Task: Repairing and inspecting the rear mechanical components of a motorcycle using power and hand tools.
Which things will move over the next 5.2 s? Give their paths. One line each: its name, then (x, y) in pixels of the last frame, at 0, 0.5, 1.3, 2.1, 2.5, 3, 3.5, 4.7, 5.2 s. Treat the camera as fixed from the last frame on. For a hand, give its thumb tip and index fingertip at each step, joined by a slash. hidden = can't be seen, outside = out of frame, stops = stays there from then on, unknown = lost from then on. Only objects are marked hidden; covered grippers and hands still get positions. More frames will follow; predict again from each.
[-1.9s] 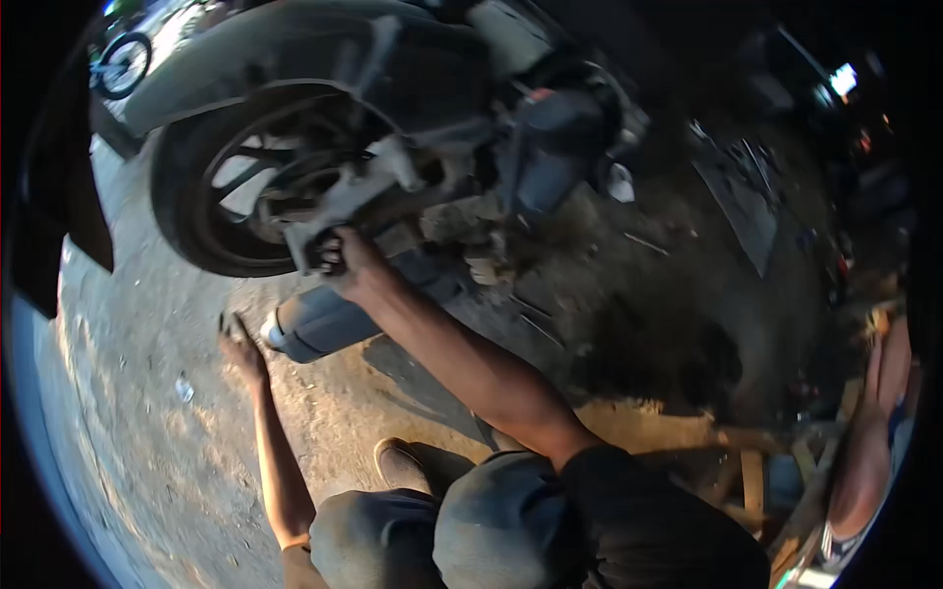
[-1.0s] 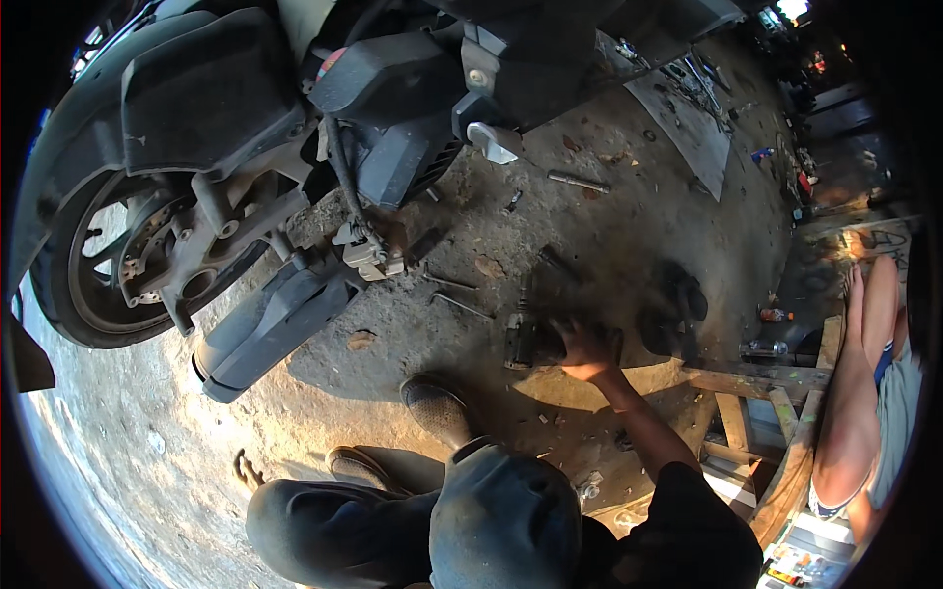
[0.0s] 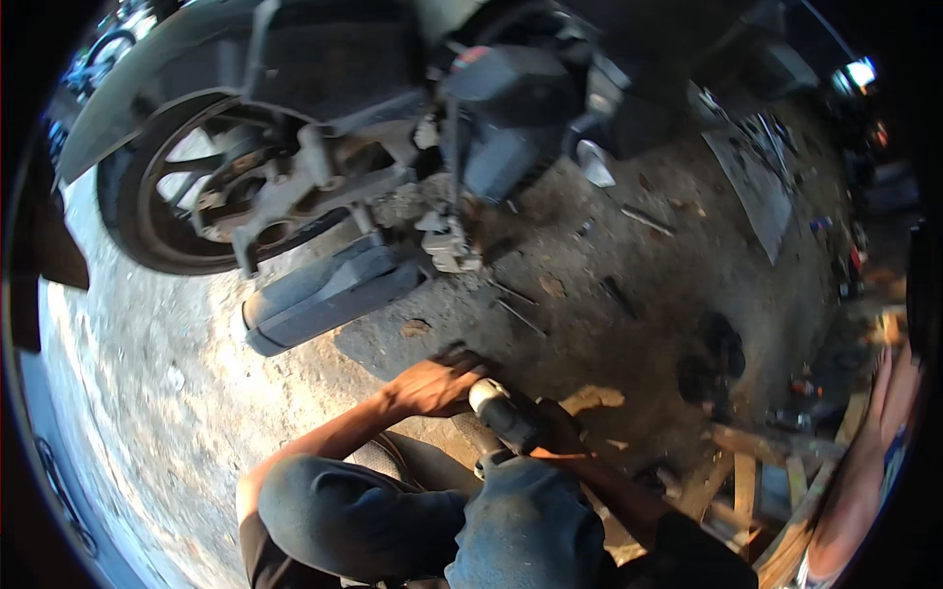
cordless impact wrench: (510, 421) (623, 413) (542, 385) (429, 425) (375, 371) (318, 344) (253, 348) (269, 339) (264, 331)
large black impact socket: (500, 250) (487, 281) (454, 360) (332, 420) (297, 289) (287, 242) (266, 250) (281, 244) (277, 242)
left hand: (474, 402)/(489, 371) (568, 301)/(568, 263) (471, 382)/(464, 351) (357, 388)/(345, 418) (147, 272)/(165, 262) (122, 140)/(124, 120) (128, 127)/(125, 110) (118, 148)/(117, 137) (115, 154)/(113, 145)
right hand: (525, 423)/(534, 390) (586, 382)/(595, 352) (502, 394)/(497, 368) (436, 431)/(428, 413) (353, 382)/(350, 367) (297, 329)/(313, 347) (255, 319)/(257, 329) (271, 319)/(283, 331) (255, 313)/(269, 334)

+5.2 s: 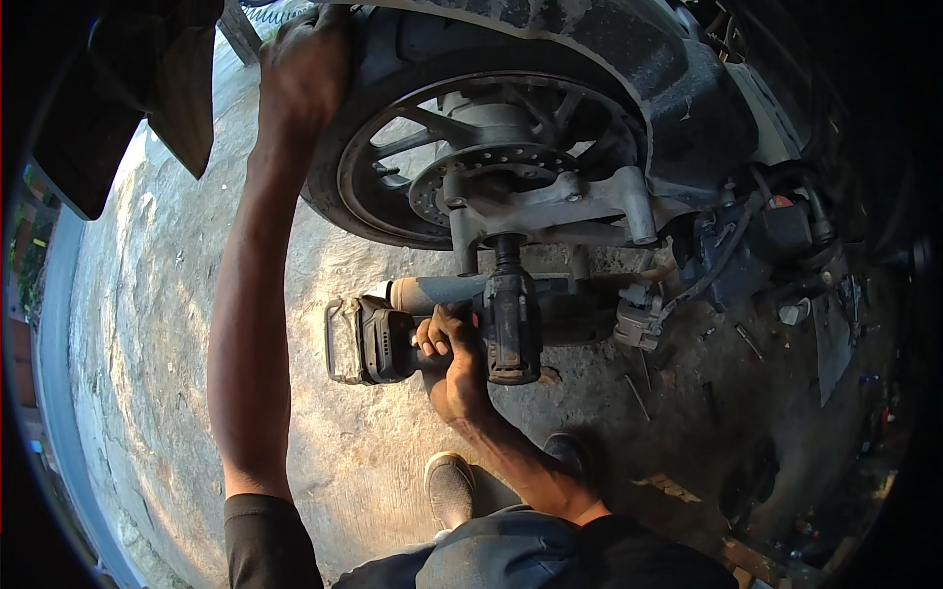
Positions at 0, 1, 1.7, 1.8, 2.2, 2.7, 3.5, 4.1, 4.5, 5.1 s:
cordless impact wrench: (445, 336) (445, 329) (473, 327) (472, 325) (481, 330) (465, 332) (709, 464) (722, 461) (681, 466) (641, 500)
large black impact socket: (507, 250) (505, 250) (495, 242) (492, 242) (493, 245) (479, 247) (556, 410) (553, 417) stops
left hand: (325, 40)/(323, 29) (336, 41)/(341, 24) (364, 259)/(369, 247) (435, 289)/(432, 291) (462, 235)/(469, 239) (478, 243)/(467, 250) (555, 424)/(553, 404) (541, 418)/(541, 402) (545, 405)/(544, 389) (551, 402)/(548, 387)
right hand: (445, 313)/(447, 340) (432, 317)/(444, 335) (439, 320)/(432, 319) (443, 319)/(435, 313) (438, 327)/(434, 328) (423, 325)/(412, 334) (704, 458)/(699, 466) (706, 464)/(707, 451) (684, 461)/(673, 457) (698, 344)/(706, 341)

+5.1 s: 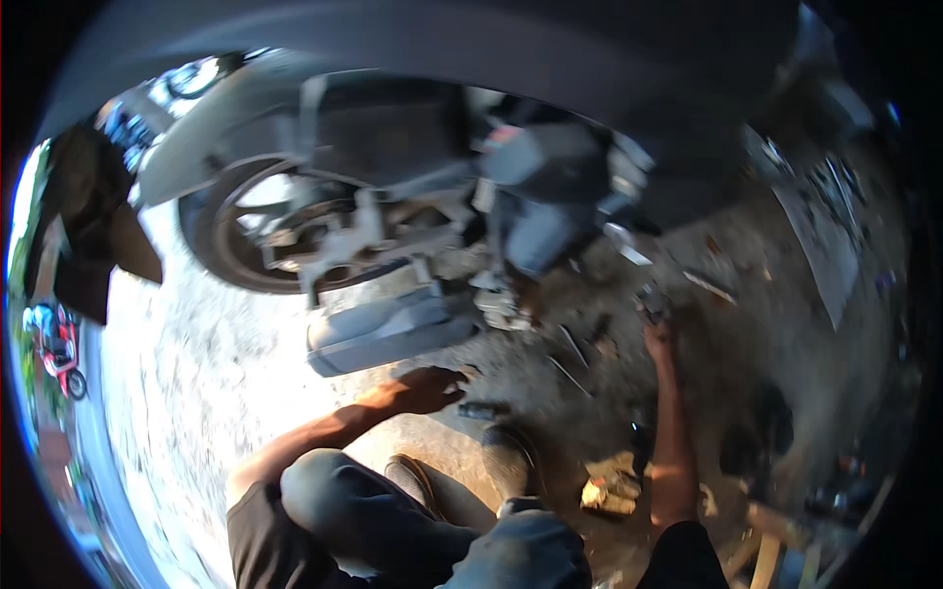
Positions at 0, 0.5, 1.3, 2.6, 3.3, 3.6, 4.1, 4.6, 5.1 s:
small metal socket: (647, 299) (633, 306) (610, 347) (525, 229) (520, 218) (558, 262) (614, 333) stops
left hand: (464, 396)/(466, 383) (381, 368)/(391, 358) (336, 256)/(312, 231) (333, 247)/(316, 234) (324, 249)/(314, 235) (329, 257)/(312, 235) (358, 261)/(328, 225) (361, 259)/(321, 234) (362, 255)/(328, 233)
right hand: (641, 304)/(656, 298) (628, 309)/(637, 305) (605, 343)/(610, 340) (533, 230)/(523, 234) (529, 217)/(523, 241) (529, 248)/(527, 248) (755, 240)/(763, 239) (779, 169)/(778, 145) (788, 198)/(789, 205)

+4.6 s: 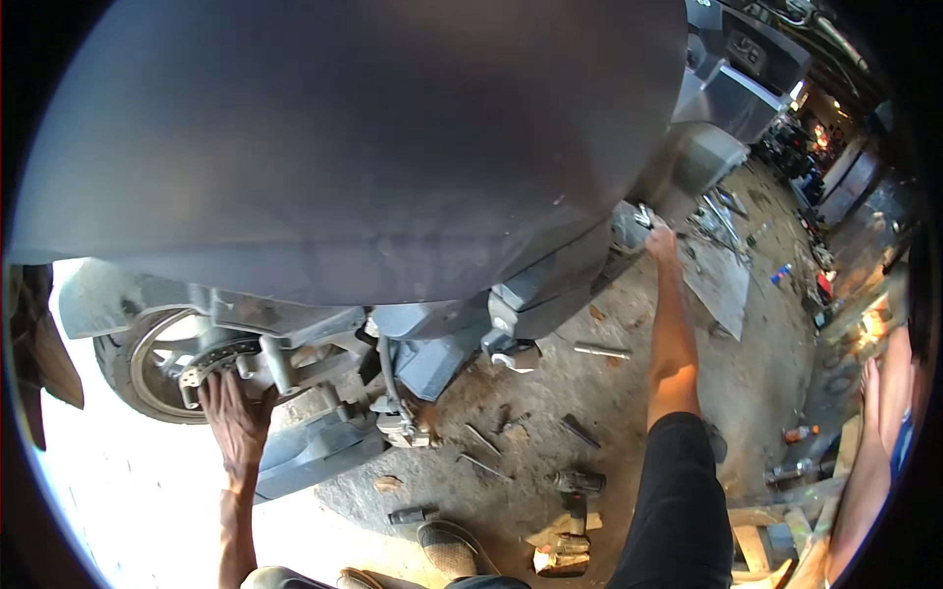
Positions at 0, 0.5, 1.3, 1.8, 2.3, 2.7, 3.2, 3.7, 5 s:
left hand: (269, 391)/(229, 368) (270, 389)/(236, 368) (281, 384)/(245, 352) (285, 386)/(245, 351) (281, 385)/(244, 358) (281, 385)/(243, 359) (286, 390)/(246, 357) (285, 390)/(244, 357) (275, 384)/(236, 360)
right hand: (652, 228)/(649, 206) (664, 251)/(665, 257) (446, 368)/(448, 356) (451, 349)/(449, 347) (432, 349)/(436, 338) (435, 347)/(426, 350) (431, 344)/(436, 337) (434, 344)/(438, 335) (430, 350)/(426, 345)

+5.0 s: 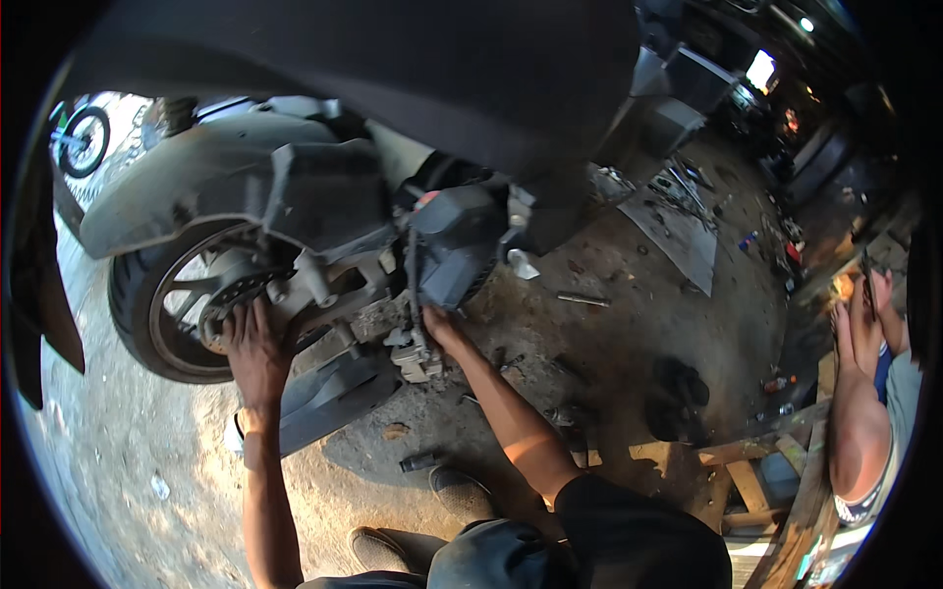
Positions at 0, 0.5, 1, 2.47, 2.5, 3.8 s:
grey brake caliper: (414, 355) (414, 355) (414, 355) (382, 408) (379, 407) (311, 324)
left hand: (293, 321)/(256, 298) (274, 334)/(237, 313) (277, 344)/(232, 316) (383, 334)/(385, 343) (374, 328)/(376, 341) (275, 209)/(293, 251)
right hand: (427, 300)/(421, 298) (622, 215)/(624, 212) (609, 173)/(616, 181) (473, 393)/(460, 382) (464, 393)/(451, 381) (416, 241)/(418, 244)

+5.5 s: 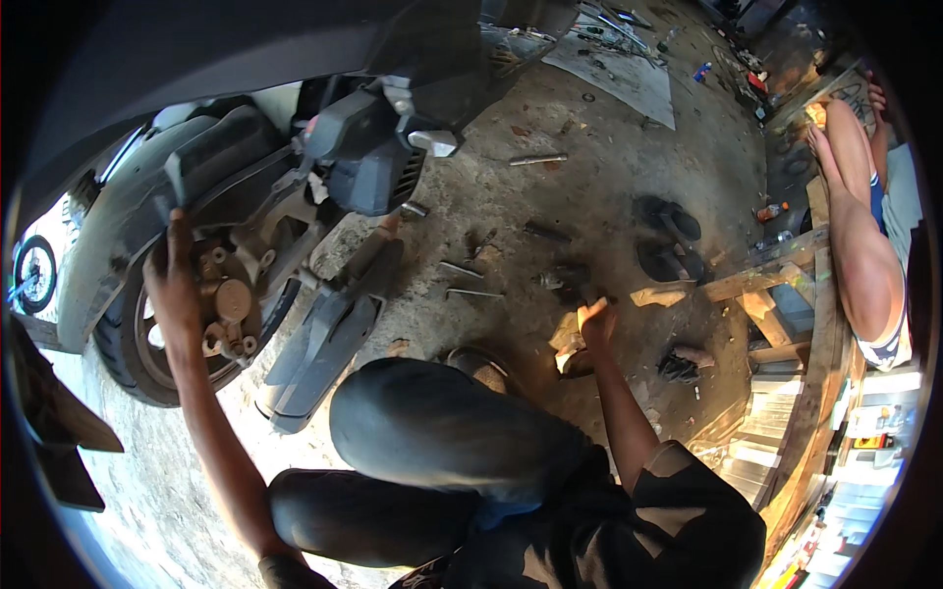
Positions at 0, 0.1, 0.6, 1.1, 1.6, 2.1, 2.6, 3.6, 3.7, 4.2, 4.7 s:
grey brake caliper: (227, 306) (227, 305) (228, 309) (232, 303) (237, 311) (246, 305) (258, 298) hidden hidden hidden hidden
long silver socket wrench: (538, 159) (538, 159) (538, 159) (538, 159) (532, 171) (502, 210) (344, 201) (346, 202) (351, 196) (344, 191) (347, 201)
left hand: (176, 215)/(188, 228) (173, 215)/(182, 220) (170, 229)/(180, 241) (178, 221)/(187, 246) (184, 212)/(199, 236) (186, 213)/(204, 230) stops
right hand: (576, 291)/(586, 280) (591, 300)/(606, 292) (534, 237)/(540, 225) (555, 178)/(558, 167) (550, 188)/(548, 169) (532, 233)/(535, 242) (401, 202)/(418, 182) (413, 180)/(417, 197) (411, 183)/(423, 193) (415, 188)/(429, 182) (414, 187)/(421, 195)

